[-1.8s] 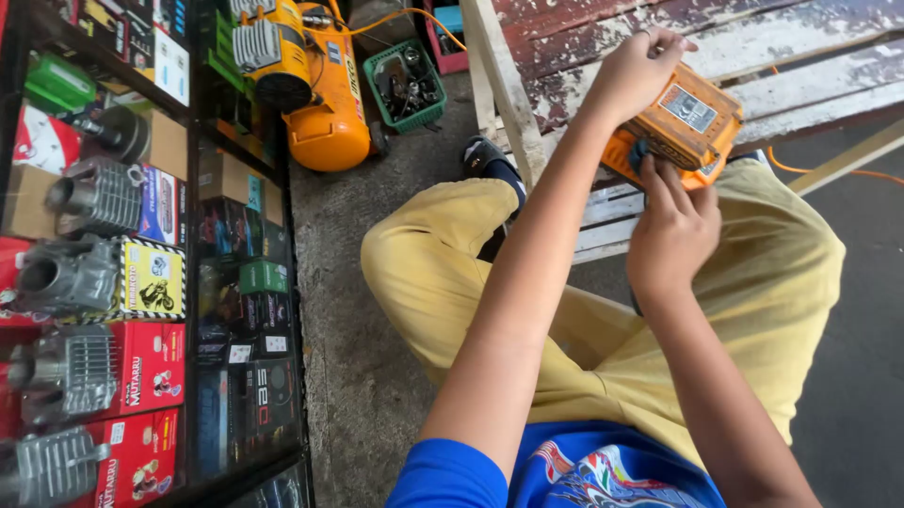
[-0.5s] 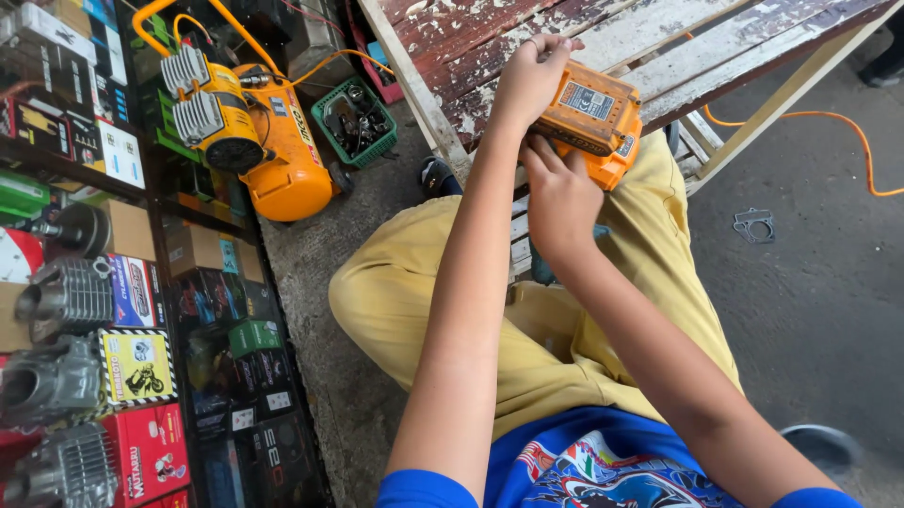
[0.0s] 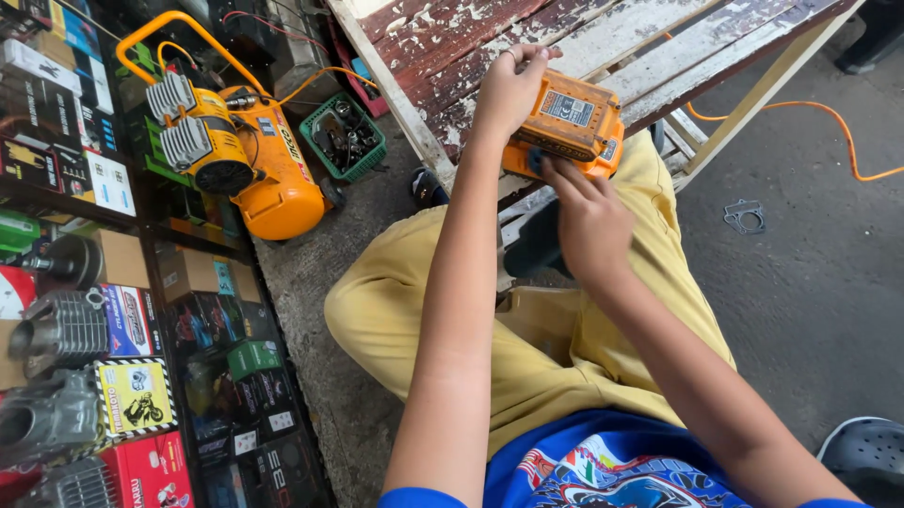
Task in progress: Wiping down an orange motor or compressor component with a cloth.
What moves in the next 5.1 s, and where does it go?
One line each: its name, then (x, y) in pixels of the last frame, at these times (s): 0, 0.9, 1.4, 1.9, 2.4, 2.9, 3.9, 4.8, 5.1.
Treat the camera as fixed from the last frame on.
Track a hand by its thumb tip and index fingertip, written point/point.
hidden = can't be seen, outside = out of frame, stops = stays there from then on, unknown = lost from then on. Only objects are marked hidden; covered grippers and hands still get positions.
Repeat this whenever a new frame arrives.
orange battery charger with battery pack: (568, 121) (562, 128) (560, 134) (559, 130) (561, 139) (521, 121) (537, 117) (541, 126) (547, 121)
dark teal cloth: (537, 240) (580, 247) (594, 239) (567, 246) (600, 241) (583, 226) (564, 228) (592, 209) (580, 225)
left hand: (543, 51)/(558, 59) (538, 58)/(552, 69) (540, 60)/(553, 70) (538, 60)/(544, 73) (573, 133)/(560, 70) (532, 136)/(487, 84) (573, 107)/(527, 57) (581, 127)/(549, 64) (596, 120)/(548, 57)
right hand: (575, 192)/(544, 162) (593, 186)/(560, 178) (605, 193)/(586, 177) (582, 188)/(552, 175) (600, 183)/(571, 190) (574, 162)/(572, 142) (586, 145)/(583, 123) (582, 150)/(590, 145) (583, 150)/(585, 144)

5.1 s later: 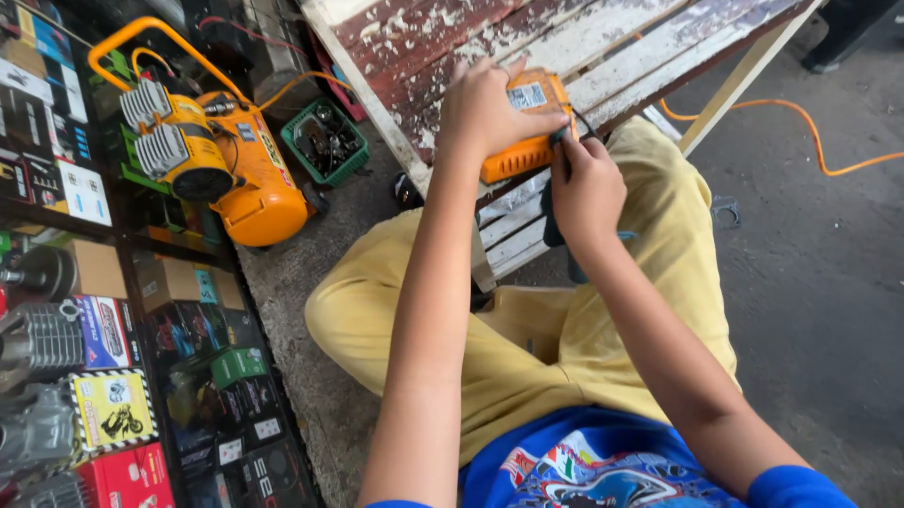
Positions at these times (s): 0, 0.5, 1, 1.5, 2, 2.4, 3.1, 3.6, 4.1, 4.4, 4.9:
orange battery charger with battery pack: (521, 121) (524, 121) (524, 116) (525, 116) (527, 114) (525, 114) (525, 101) (531, 113) stops
dark teal cloth: (557, 223) (526, 222) (497, 156) (534, 256) (504, 255) (511, 253) (533, 241) (541, 204) (537, 225) (535, 240) (518, 206)
left hand: (567, 120)/(520, 58) (561, 113)/(522, 60) (560, 110)/(519, 59) (564, 106)/(524, 58) (563, 105)/(523, 55) (563, 107)/(522, 55) (559, 74)/(500, 82) (572, 83)/(504, 86) (576, 76)/(515, 46) (572, 76)/(512, 59) (574, 74)/(515, 48)
right hand: (557, 149)/(559, 143) (551, 156)/(553, 137) (497, 177)/(502, 156) (551, 144)/(550, 138) (508, 177)/(503, 158) (490, 175)/(497, 155) (517, 162)/(515, 168) (533, 157)/(538, 148) (540, 171)/(550, 148) (539, 206)/(538, 189) (532, 185)/(529, 176)

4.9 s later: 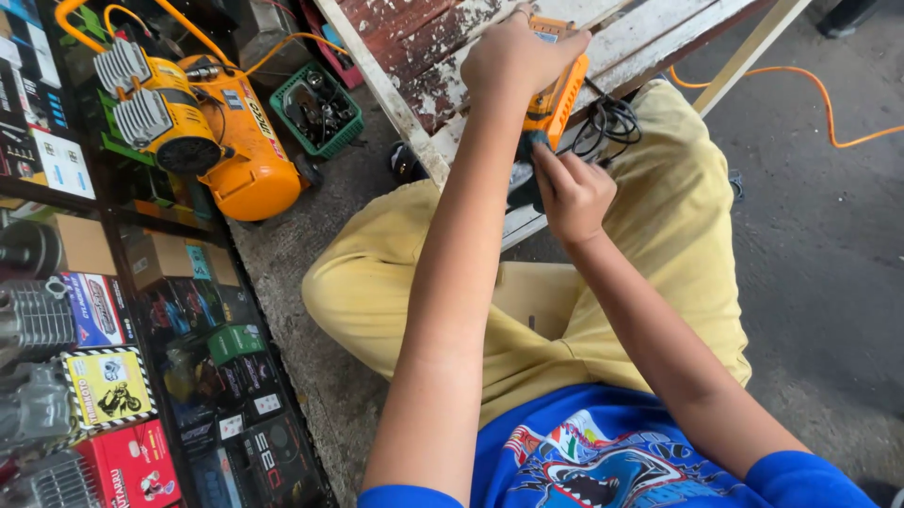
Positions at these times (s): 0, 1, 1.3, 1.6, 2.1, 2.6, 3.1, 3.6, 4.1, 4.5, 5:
dark teal cloth: (525, 178) (521, 214) (522, 210) (523, 221) (523, 210) (533, 212) (552, 204) (546, 169) (548, 195) (544, 190) (542, 164)
right hand: (540, 156)/(537, 147) (519, 199)/(538, 152) (523, 190)/(544, 141) (523, 154)/(549, 119) (529, 204)/(537, 161) (549, 178)/(558, 141) (561, 191)/(576, 161) (549, 147)/(563, 133) (545, 133)/(575, 134) (540, 168)/(569, 163) (547, 136)/(576, 143)

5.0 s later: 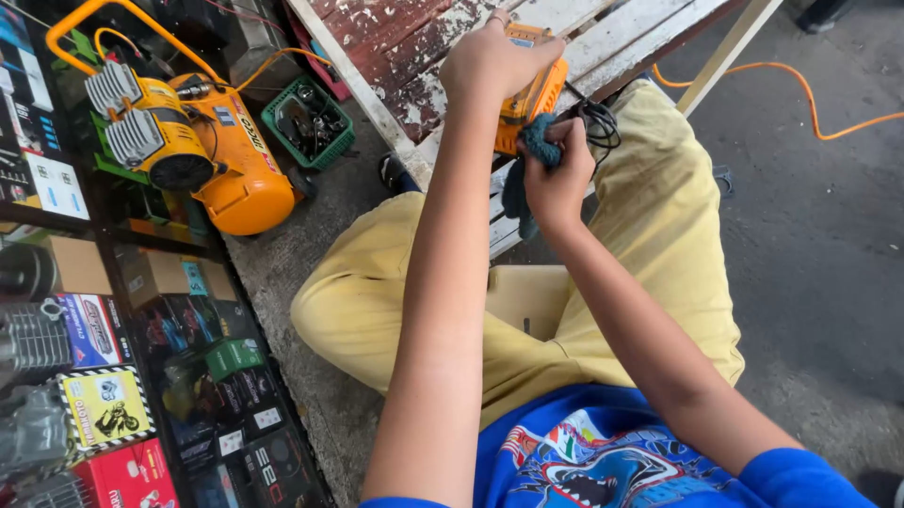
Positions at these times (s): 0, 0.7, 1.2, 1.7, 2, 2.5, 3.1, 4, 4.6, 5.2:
dark teal cloth: (524, 169) (529, 184) (526, 191) (530, 186) (536, 174) (548, 138) (543, 130) (536, 174) (532, 171) (540, 163)
left hand: (559, 44)/(503, 12) (560, 45)/(499, 11) (565, 46)/(504, 10) (570, 53)/(514, 17) (565, 55)/(514, 13) (573, 49)/(518, 22) (569, 50)/(519, 14) (559, 63)/(508, 19) stops
right hand: (528, 142)/(555, 147) (529, 161)/(547, 156) (535, 147)/(555, 149) (542, 155)/(562, 158) (543, 142)/(561, 140) (536, 132)/(558, 128) (535, 121)/(554, 120) (539, 149)/(556, 152) (533, 141)/(558, 142) (538, 128)/(556, 133)

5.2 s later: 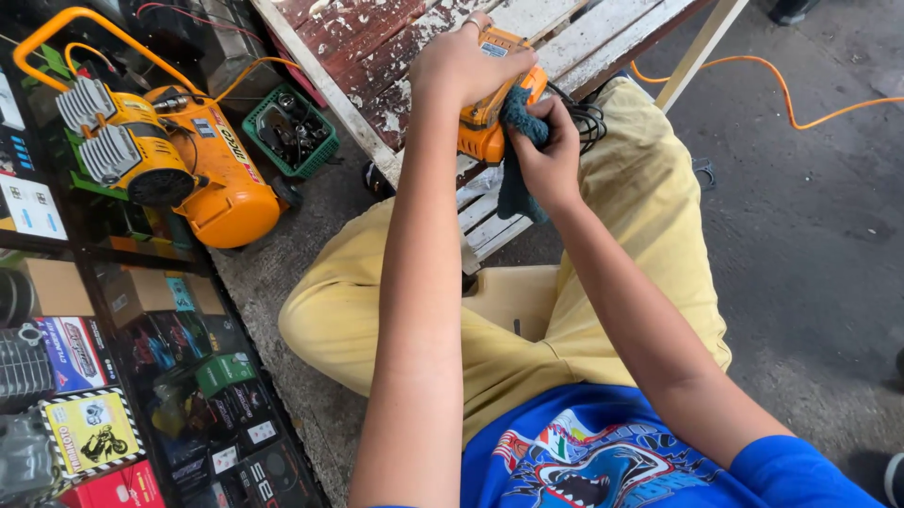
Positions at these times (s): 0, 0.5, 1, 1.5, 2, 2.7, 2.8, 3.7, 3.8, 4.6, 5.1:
dark teal cloth: (518, 158) (541, 142) (522, 158) (521, 167) (496, 167) (547, 200) (559, 197) (542, 168) (501, 176) (510, 170) (594, 198)
left hand: (531, 54)/(484, 14) (534, 55)/(482, 17) (534, 55)/(485, 15) (540, 49)/(490, 15) (536, 49)/(485, 12) (535, 46)/(470, 14) (528, 29)/(458, 7) (524, 33)/(460, 38) (525, 35)/(459, 36) (528, 68)/(501, 23) (528, 134)/(498, 23)
right hand: (515, 123)/(533, 128) (560, 106)/(574, 110) (529, 139)/(548, 139) (570, 119)/(578, 119) (504, 149)/(517, 137) (613, 170)/(625, 160) (620, 169)/(634, 154) (476, 169)/(464, 153) (494, 166)/(486, 150) (504, 171)/(497, 162) (644, 149)/(635, 147)

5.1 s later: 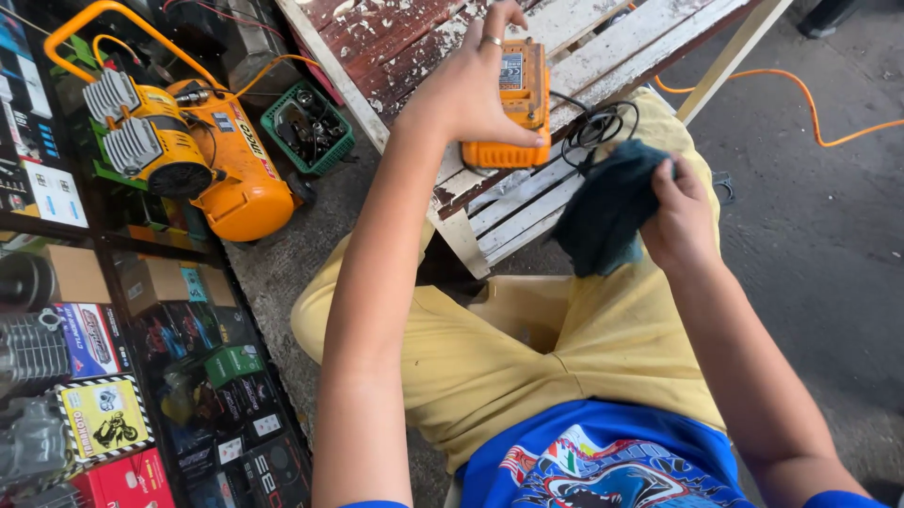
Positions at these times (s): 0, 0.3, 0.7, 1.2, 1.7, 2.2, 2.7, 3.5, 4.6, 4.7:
orange battery charger with battery pack: (506, 102) (531, 120) (531, 104) (532, 102) (538, 89) (540, 87) (538, 90) stops
dark teal cloth: (607, 207) (625, 232) (655, 191) (585, 187) (579, 170) (542, 194) (572, 188) (532, 200) (553, 209) (544, 202)
left hand: (544, 142)/(519, 29) (573, 144)/(536, 45) (580, 134)/(545, 33) (590, 99)/(548, 28) (577, 53)/(515, 14) (573, 56)/(524, 25) (571, 55)/(511, 15) (572, 55)/(503, 23) (572, 57)/(515, 21) (571, 58)/(503, 17)
right hand: (660, 160)/(651, 158) (674, 181)/(667, 198) (747, 154)/(734, 156) (622, 180)/(627, 158) (517, 171)/(498, 151) (537, 169)/(510, 147) (514, 171)/(503, 163) (519, 176)/(494, 150) (573, 193)/(557, 136) (561, 193)/(547, 144)

